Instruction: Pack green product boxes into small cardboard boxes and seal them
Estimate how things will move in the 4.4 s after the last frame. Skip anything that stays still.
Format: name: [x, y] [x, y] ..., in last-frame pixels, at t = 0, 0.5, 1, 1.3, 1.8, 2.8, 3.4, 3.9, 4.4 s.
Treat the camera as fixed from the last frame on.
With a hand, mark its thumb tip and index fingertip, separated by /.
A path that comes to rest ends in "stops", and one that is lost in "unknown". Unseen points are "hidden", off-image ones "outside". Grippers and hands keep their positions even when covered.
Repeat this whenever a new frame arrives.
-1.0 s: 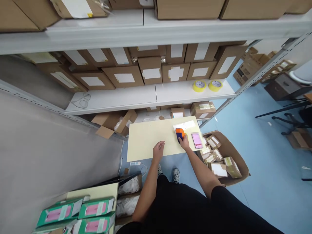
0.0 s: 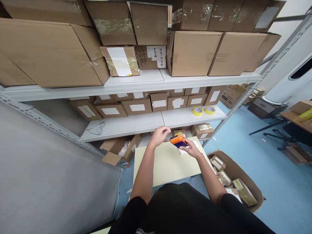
orange and blue tape dispenser: [178, 140] [178, 140] [178, 141] [177, 143] [177, 146] [186, 126] [181, 115] [185, 115] [185, 115]
left hand: [170, 132]/[171, 134] [174, 137]/[175, 138] [176, 148]/[178, 150] [174, 147]/[175, 148] [166, 142]/[168, 145] [170, 132]/[164, 123] [173, 134]/[168, 127] [168, 148]/[166, 143] [137, 218]/[129, 209]
right hand: [179, 148]/[180, 142] [180, 146]/[181, 145] [179, 146]/[180, 146] [178, 149]/[179, 147] [180, 153]/[180, 147] [188, 131]/[188, 126] [183, 119]/[182, 114] [178, 127]/[175, 124] [150, 181]/[146, 177]

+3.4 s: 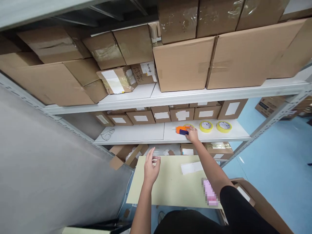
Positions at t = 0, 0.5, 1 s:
left hand: [158, 157]/[155, 148] [152, 172]/[153, 164] outside/[96, 231]
right hand: [185, 134]/[184, 129] [170, 147]/[170, 142] [125, 205]/[125, 197]

